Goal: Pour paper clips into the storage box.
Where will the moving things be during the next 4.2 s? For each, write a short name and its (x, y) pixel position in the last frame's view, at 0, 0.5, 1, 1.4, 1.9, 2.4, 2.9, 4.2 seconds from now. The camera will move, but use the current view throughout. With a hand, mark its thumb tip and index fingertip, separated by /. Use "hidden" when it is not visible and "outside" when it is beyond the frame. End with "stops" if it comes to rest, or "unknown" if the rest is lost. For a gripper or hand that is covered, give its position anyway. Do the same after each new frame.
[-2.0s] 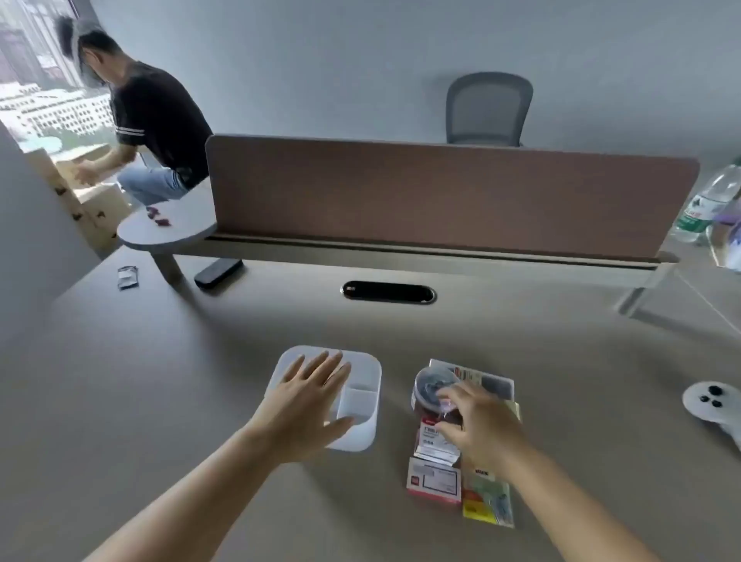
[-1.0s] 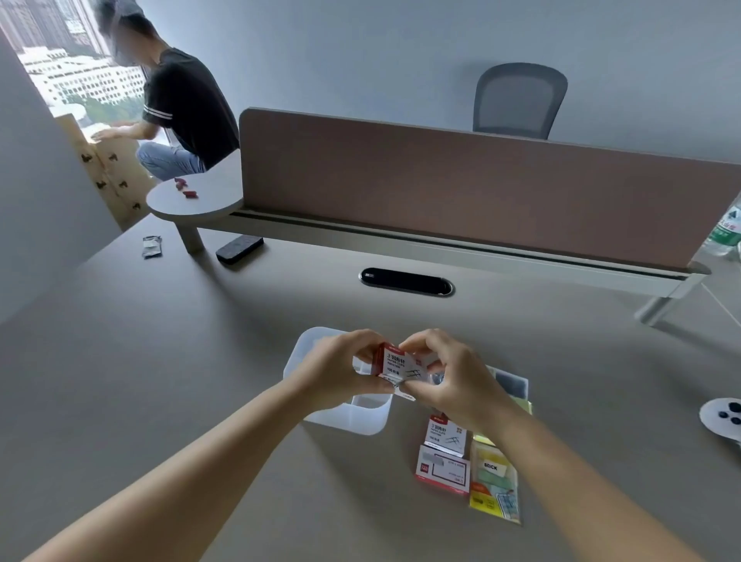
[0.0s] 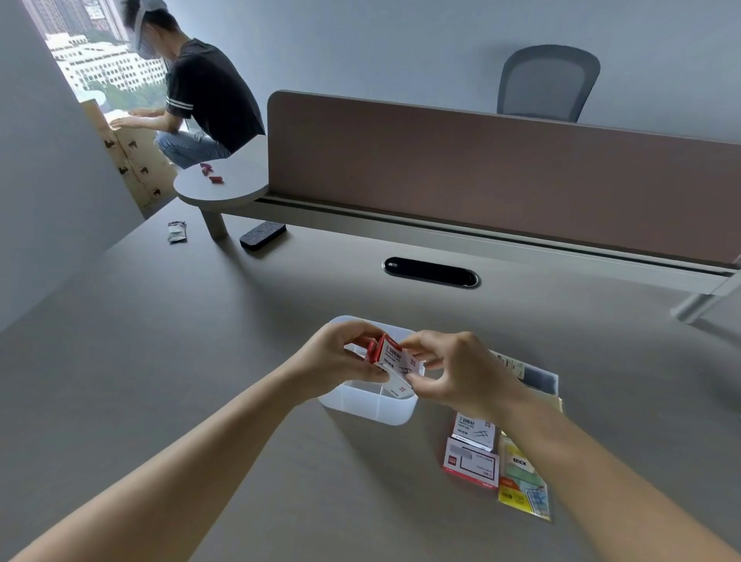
small red and white paper clip box: (396, 365) (389, 359) (387, 362) (376, 428) (331, 557) (345, 495) (355, 484) (311, 481)
bunch of metal paper clips: hidden hidden hidden hidden hidden hidden (357, 479) (316, 475)
left hand: (384, 378)/(394, 349) (378, 368)/(389, 345) (378, 373)/(387, 345) (370, 427)/(378, 404) (328, 554)/(335, 537) (344, 495)/(347, 473) (344, 488)/(349, 452) (306, 494)/(310, 449)
right hand: (400, 369)/(389, 334) (397, 359)/(380, 330) (397, 368)/(381, 343) (382, 425)/(380, 424) (337, 550)/(329, 545) (348, 486)/(343, 493) (378, 445)/(382, 458) (347, 548)/outside

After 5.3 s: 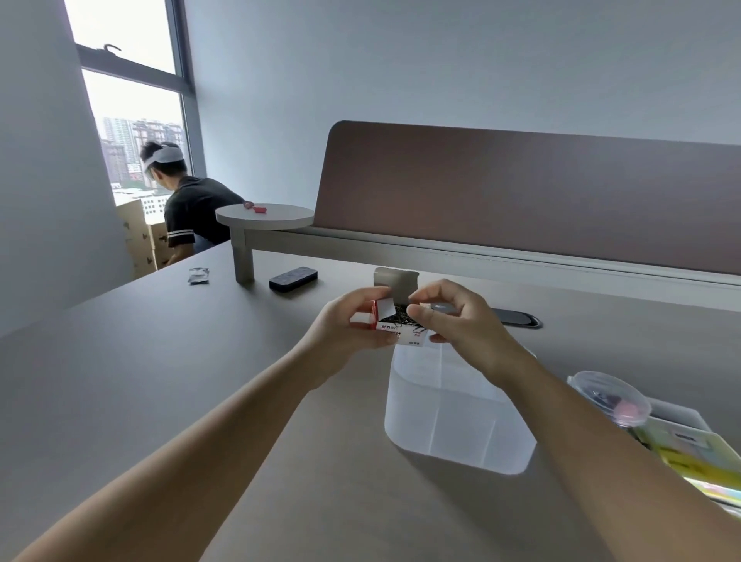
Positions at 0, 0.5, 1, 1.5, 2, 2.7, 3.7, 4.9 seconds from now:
small red and white paper clip box: (399, 317) (410, 319) (418, 328) (433, 327) (434, 328) (428, 327) (429, 347) (431, 349)
bunch of metal paper clips: (401, 317) (411, 319) (420, 329) (429, 336) (428, 336) (423, 334) (425, 354) (427, 359)
left hand: (393, 341)/(395, 291) (393, 337)/(405, 294) (401, 344)/(416, 299) (411, 329)/(427, 291) (411, 334)/(425, 302) (402, 336)/(416, 310) (397, 357)/(413, 329) (399, 361)/(415, 333)
right hand: (406, 302)/(408, 303) (433, 313)/(411, 303) (435, 335)/(422, 319) (441, 344)/(430, 321) (432, 346)/(433, 330) (426, 349)/(429, 333) (440, 370)/(427, 353) (450, 378)/(431, 349)

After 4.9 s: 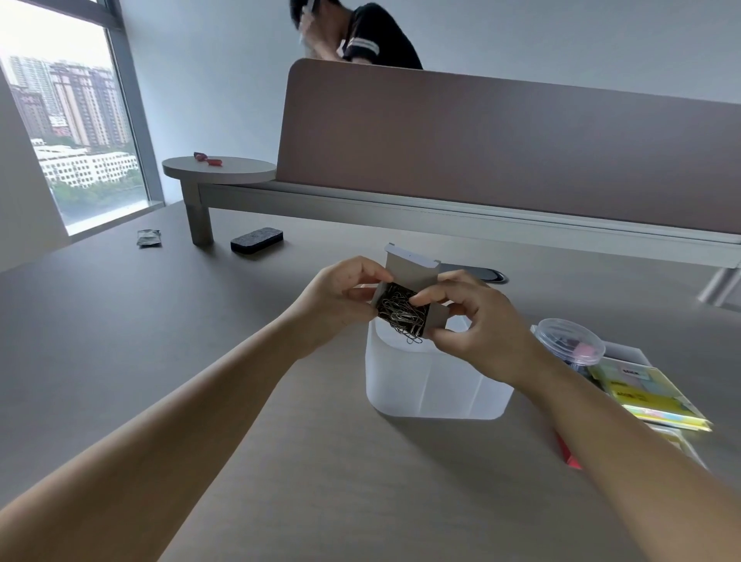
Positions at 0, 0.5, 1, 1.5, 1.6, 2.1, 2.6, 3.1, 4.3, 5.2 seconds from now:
small red and white paper clip box: (408, 301) (408, 301) (412, 304) (416, 304) (415, 304) (406, 299) (404, 299) (400, 296) (399, 293) (263, 362)
left hand: (374, 316)/(391, 285) (368, 317)/(391, 286) (367, 318)/(393, 290) (374, 322)/(400, 288) (370, 322)/(396, 288) (356, 312)/(386, 287) (358, 311)/(386, 289) (354, 308)/(383, 285) (358, 303)/(384, 278) (254, 396)/(243, 345)
right hand: (426, 329)/(408, 300) (434, 327)/(403, 297) (436, 329)/(407, 301) (448, 329)/(414, 300) (443, 330)/(407, 299) (432, 327)/(401, 313) (436, 326)/(402, 319) (427, 326)/(398, 311) (426, 320)/(411, 315) (308, 345)/(297, 299)

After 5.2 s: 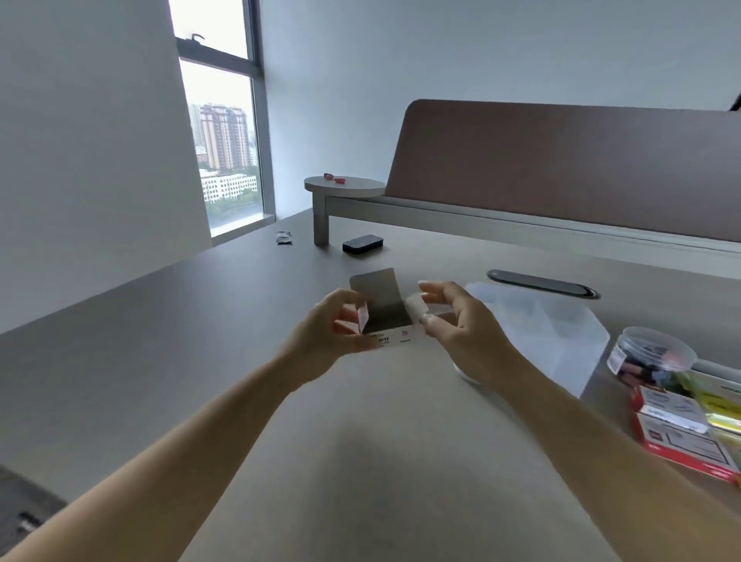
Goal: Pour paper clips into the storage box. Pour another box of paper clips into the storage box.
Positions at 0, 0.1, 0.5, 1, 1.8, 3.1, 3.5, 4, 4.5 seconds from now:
small red and white paper clip box: (384, 315) (359, 336) (327, 340) stops
small red and white paper clip box: (669, 408) (669, 408) (669, 408) (669, 408) (663, 384) (523, 412) (529, 410) (521, 381) (493, 302)
bunch of metal paper clips: hidden hidden hidden hidden hidden hidden (541, 407) (528, 379) (499, 301)
left hand: (376, 339)/(371, 303) (356, 357)/(345, 326) (347, 379)/(323, 315) (580, 506)/(526, 410) (594, 486)/(544, 402) (521, 416)/(531, 390) (515, 417)/(527, 390) (503, 392)/(510, 340) (478, 310)/(496, 276)
right hand: (418, 306)/(412, 275) (404, 338)/(400, 302) (404, 414)/(403, 372) (676, 445)/(675, 413) (656, 392)/(677, 366) (546, 417)/(522, 375) (558, 393)/(553, 380) (536, 354)/(543, 363) (508, 280)/(508, 281)

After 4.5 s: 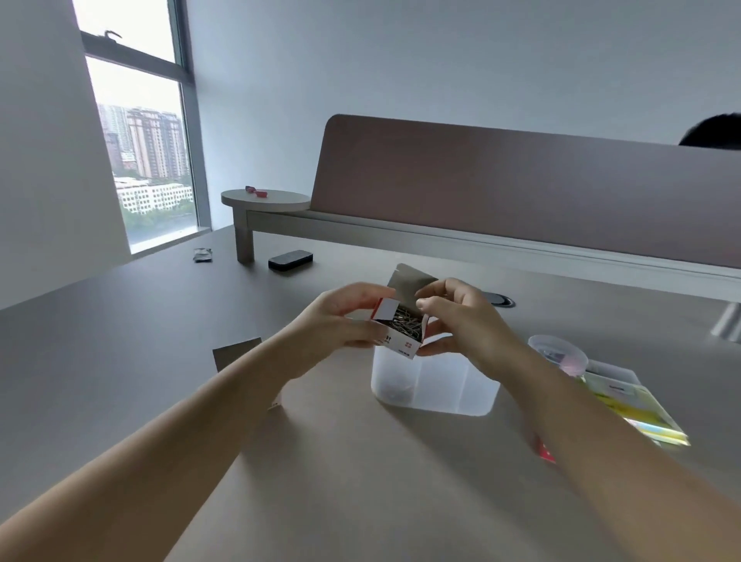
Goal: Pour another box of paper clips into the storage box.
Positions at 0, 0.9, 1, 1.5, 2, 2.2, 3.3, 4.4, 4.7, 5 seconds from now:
small red and white paper clip box: (402, 321) (415, 297) (415, 301) (409, 306) stops
bunch of metal paper clips: (405, 321) (409, 298) (408, 301) (403, 307) (402, 310) (401, 308) (400, 310) (403, 314) (403, 317) (401, 322)
left hand: (385, 331)/(401, 295) (391, 296)/(411, 273) (387, 301)/(403, 277) (377, 308)/(394, 267) (377, 309)/(395, 274) (378, 304)/(398, 274) (377, 307)/(397, 279) (379, 306)/(397, 273) (374, 308)/(394, 284) (374, 307)/(394, 280)
right hand: (414, 299)/(414, 300) (426, 305)/(408, 275) (426, 308)/(408, 276) (418, 315)/(406, 282) (416, 318)/(404, 283) (418, 318)/(403, 282) (417, 319)/(403, 286) (421, 319)/(403, 289) stops

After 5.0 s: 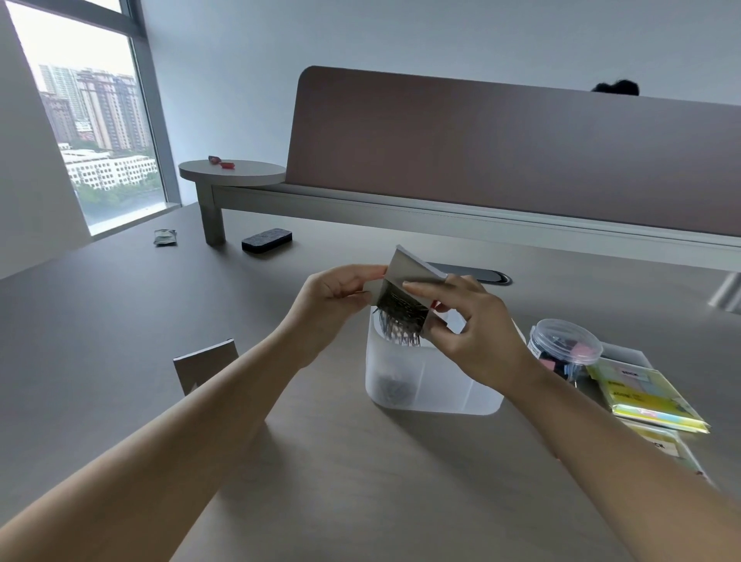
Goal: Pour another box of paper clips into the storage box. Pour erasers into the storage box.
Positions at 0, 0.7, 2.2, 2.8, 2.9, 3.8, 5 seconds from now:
small red and white paper clip box: (405, 298) (401, 297) (386, 288) (281, 436) (272, 455) (239, 410) (254, 425)
bunch of metal paper clips: (401, 319) (395, 319) (393, 375) stops
single silver paper clip: hidden (335, 400) (335, 400) (335, 400) (335, 400) (381, 364) hidden
left hand: (366, 298)/(390, 267) (359, 300)/(383, 274) (353, 294)/(366, 254) (274, 450)/(271, 401) (270, 464)/(263, 418) (295, 413)/(274, 356) (518, 553)/(472, 422)
right hand: (424, 314)/(398, 276) (420, 317)/(394, 282) (409, 298)/(394, 262) (351, 386)/(322, 367) (358, 407)/(338, 380) (382, 353)/(363, 356) (580, 473)/(569, 426)

